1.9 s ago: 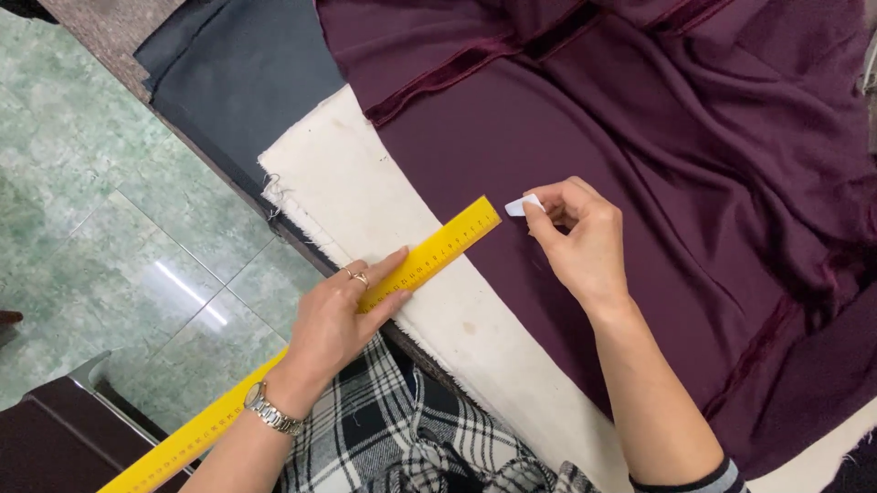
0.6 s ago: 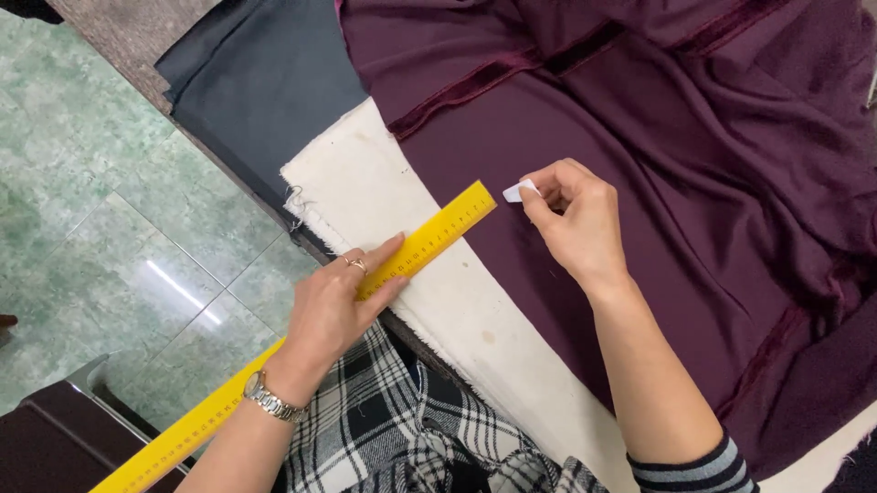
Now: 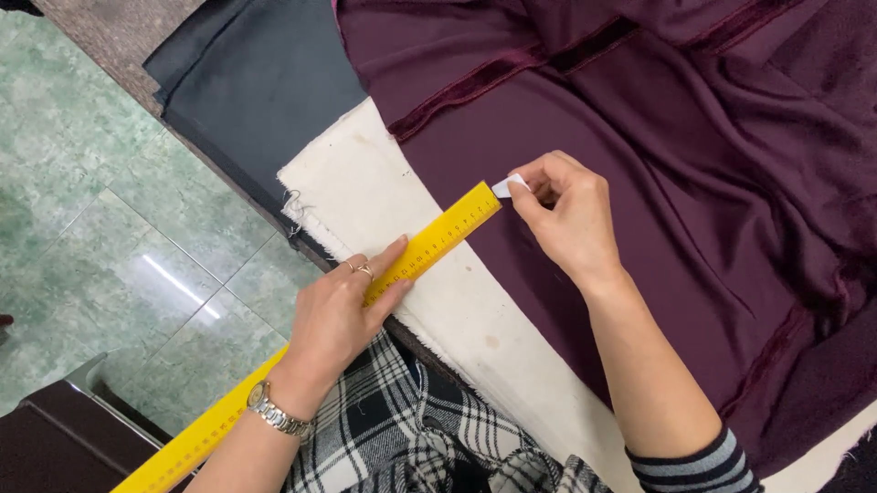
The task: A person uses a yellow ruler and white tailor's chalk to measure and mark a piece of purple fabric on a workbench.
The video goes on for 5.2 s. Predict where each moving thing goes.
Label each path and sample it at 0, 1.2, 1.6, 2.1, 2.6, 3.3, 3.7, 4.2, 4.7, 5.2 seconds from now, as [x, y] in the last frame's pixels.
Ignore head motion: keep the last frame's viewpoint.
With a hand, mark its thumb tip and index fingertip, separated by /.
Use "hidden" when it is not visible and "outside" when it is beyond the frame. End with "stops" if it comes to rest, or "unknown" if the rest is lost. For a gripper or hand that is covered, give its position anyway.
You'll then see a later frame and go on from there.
yellow ruler: [284, 364] [254, 330] [250, 289] [234, 289] [228, 297] [216, 255] [211, 256] [203, 263] [195, 270] [185, 273]
white tailor's chalk: [508, 186] [490, 160] [515, 174] [477, 135] [474, 136] [466, 99] [461, 98] [452, 95] [454, 98] [476, 138]
left hand: [407, 286]/[405, 246] [381, 256]/[382, 215] [360, 230]/[358, 192] [357, 223]/[357, 183] [357, 223]/[359, 181] [335, 193]/[338, 152] stops
right hand: [516, 187]/[512, 181] [497, 160]/[491, 154] [525, 174]/[517, 168] [487, 135]/[482, 129] [483, 137]/[478, 132] [477, 100]/[469, 92] [473, 97]/[464, 91] [464, 94]/[457, 86] [464, 95]/[458, 88] [481, 132]/[477, 133]

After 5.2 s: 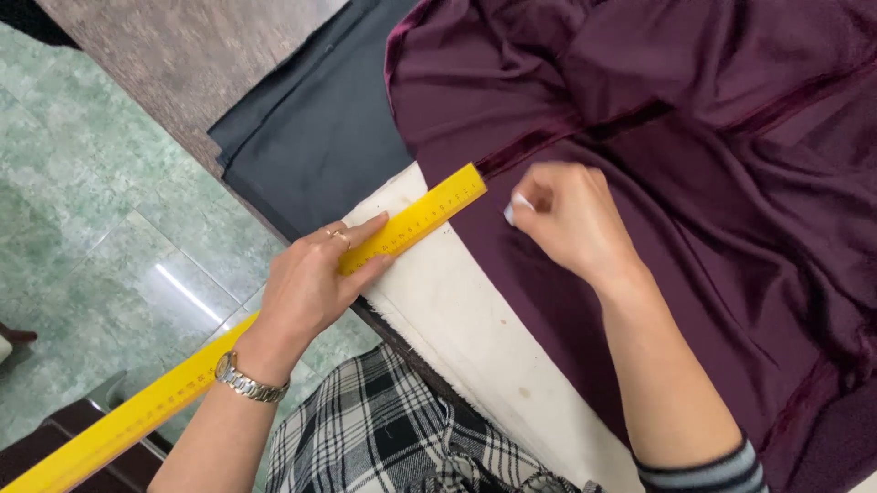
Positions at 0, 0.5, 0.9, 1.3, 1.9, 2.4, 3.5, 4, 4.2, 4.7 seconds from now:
yellow ruler: [244, 340] [325, 303] [395, 279] [561, 385] [487, 139] [444, 217] [481, 223] outside [520, 2] [399, 157]
white tailor's chalk: [515, 208] [701, 254] [692, 269] [850, 371] [854, 444] [701, 487] outside outside outside outside
purple fabric garment: [678, 219] [678, 219] [695, 204] [723, 218] [703, 248] [766, 276] [808, 235] outside outside [811, 280]
left hand: [380, 260]/[381, 217] [453, 307]/[460, 261] [467, 293]/[486, 270] [604, 405]/[620, 384] [529, 195]/[475, 164] [499, 262]/[554, 244] [559, 250]/[581, 244] outside unknown
right hand: [521, 203]/[516, 203] [715, 258]/[712, 258] [707, 271]/[702, 268] [861, 379]/[861, 378] outside/[868, 451] outside outside unknown

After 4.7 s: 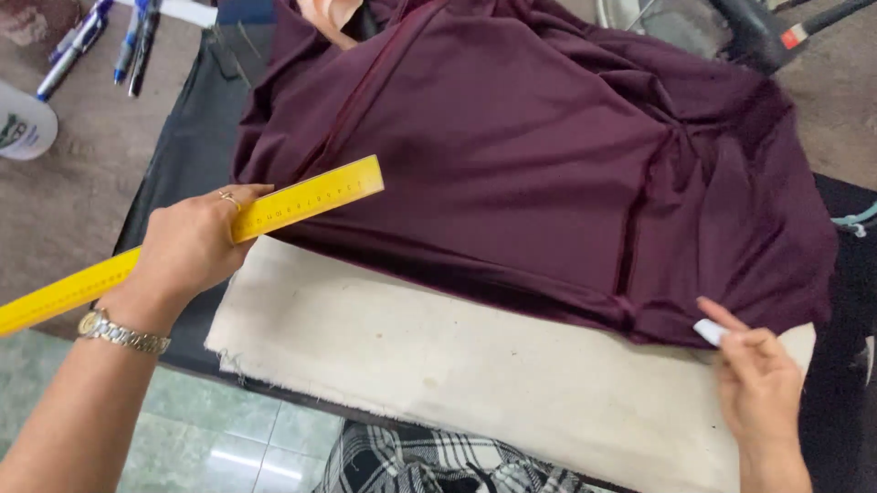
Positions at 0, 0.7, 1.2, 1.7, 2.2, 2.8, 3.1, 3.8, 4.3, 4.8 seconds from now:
yellow ruler: [171, 253] [249, 252] [253, 249] [247, 128] [215, 322] [227, 261] [180, 298] [328, 411] [519, 474] [572, 461]
white tailor's chalk: [711, 331] [627, 223] [559, 191] [572, 122] [538, 371] [543, 282] [566, 256] [611, 279] [693, 301] [702, 308]
purple fabric garment: [534, 164] [508, 213] [502, 216] [486, 200] [493, 208] [492, 218] [484, 217] [502, 230] [533, 259] [555, 274]
left hand: [249, 231]/[268, 190] [316, 226]/[300, 180] [328, 218]/[313, 182] [261, 143]/[233, 130] [285, 306]/[284, 287] [272, 265]/[224, 260] [238, 248]/[205, 238] [380, 351]/[349, 327] [589, 448]/[593, 430] [636, 436]/[636, 431]
right hand: [732, 340]/[738, 350] [638, 225]/[637, 230] [573, 182]/[574, 182] [579, 119]/[590, 119] [542, 361]/[543, 370] [550, 282]/[547, 284] [571, 254]/[571, 260] [621, 277]/[619, 276] [704, 294]/[704, 296] [709, 305]/[717, 309]

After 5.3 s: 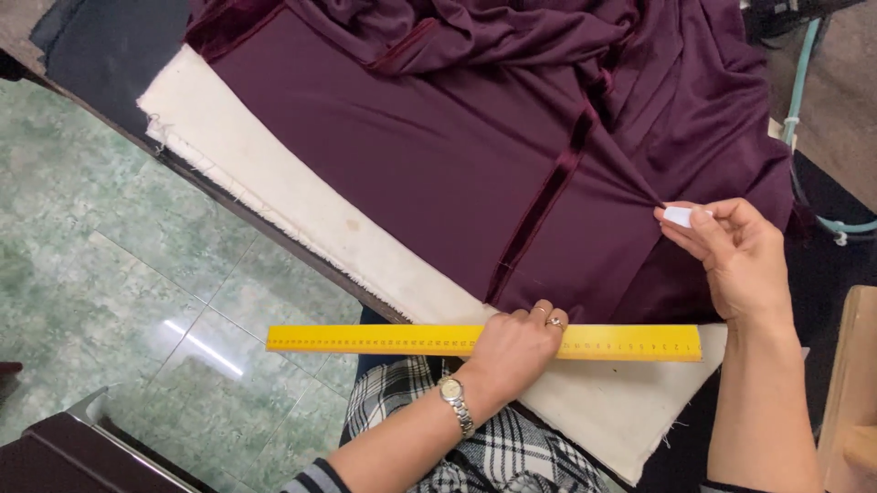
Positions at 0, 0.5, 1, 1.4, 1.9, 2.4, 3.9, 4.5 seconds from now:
yellow ruler: [480, 341] [366, 332] [347, 394] [353, 391] [359, 387] [162, 275] [389, 264] [290, 82]
white tailor's chalk: [680, 216] [665, 208] [538, 222] [500, 235] [499, 236] [553, 233] [514, 167] [502, 173]
purple fabric garment: [521, 116] [527, 115] [537, 149] stops
left hand: [543, 331]/[550, 327] [456, 292]/[431, 257] [419, 330]/[414, 287] [421, 329]/[419, 289] [425, 325]/[421, 289] [126, 171]/[118, 181] [411, 281]/[400, 225] [441, 127]/[443, 65]
right hand: [694, 213]/[695, 220] [675, 207]/[679, 214] [546, 220]/[546, 214] [507, 235]/[501, 231] [505, 235]/[499, 231] [560, 231]/[564, 235] [545, 164]/[541, 150] [614, 237]/[600, 234]

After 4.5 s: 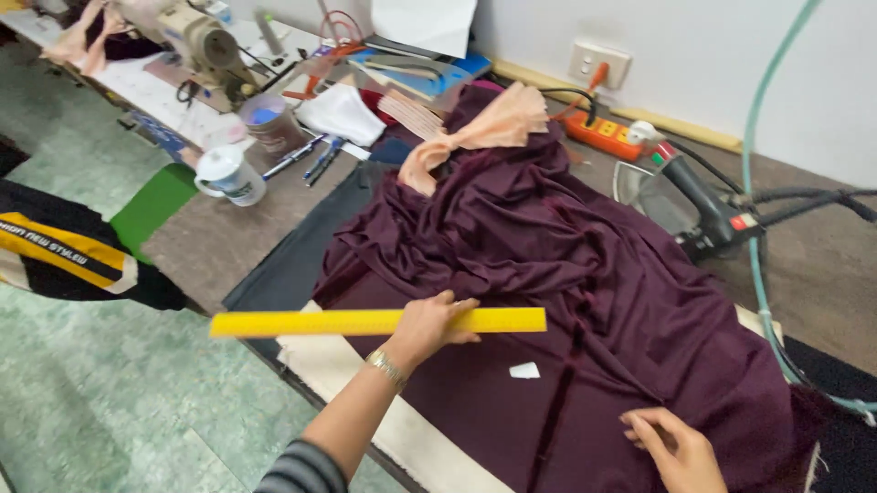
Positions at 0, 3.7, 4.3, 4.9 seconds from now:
yellow ruler: [378, 322] [389, 291] stops
green-handled scissors: hidden [95, 151] [187, 344] outside
right hand: [630, 421]/[619, 418] [94, 178]/[114, 156] [166, 358]/[181, 351] outside

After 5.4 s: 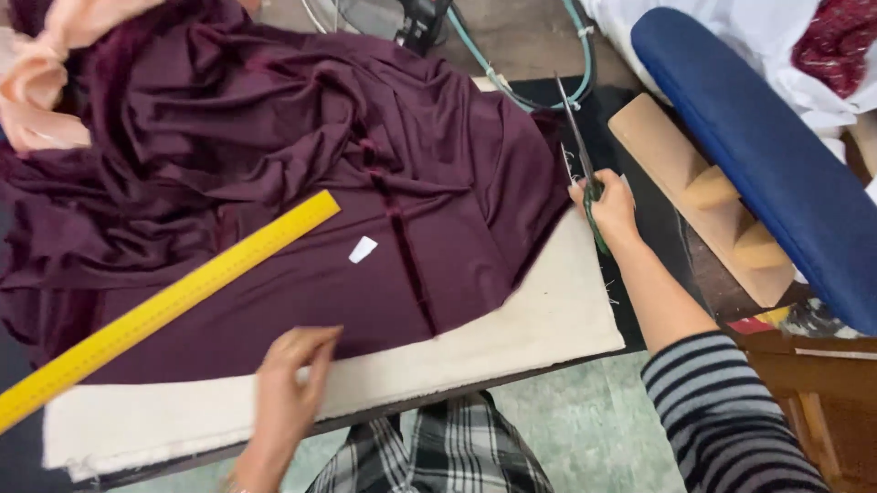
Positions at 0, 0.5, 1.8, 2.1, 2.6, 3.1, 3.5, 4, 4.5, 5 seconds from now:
green-handled scissors: [588, 175] [576, 155] [602, 186] [601, 186] [556, 297] [533, 300] [516, 303] [515, 307] [517, 308] [568, 271]
left hand: [327, 347]/[339, 336] [537, 271]/[531, 245] [531, 296]/[519, 272] [531, 329]/[500, 302] [445, 372]/[427, 363] [430, 368]/[428, 361] [430, 370]/[429, 361] [428, 370]/[427, 361] [427, 369]/[426, 364] [396, 365]/[372, 371]
right hand: [572, 189]/[584, 191] [571, 178]/[580, 169] [600, 212]/[605, 202] [602, 215]/[606, 204] [551, 303]/[547, 302] [537, 304]/[522, 305] [529, 304]/[519, 305] [521, 312]/[521, 315] [517, 318]/[529, 321] [573, 289]/[583, 277]

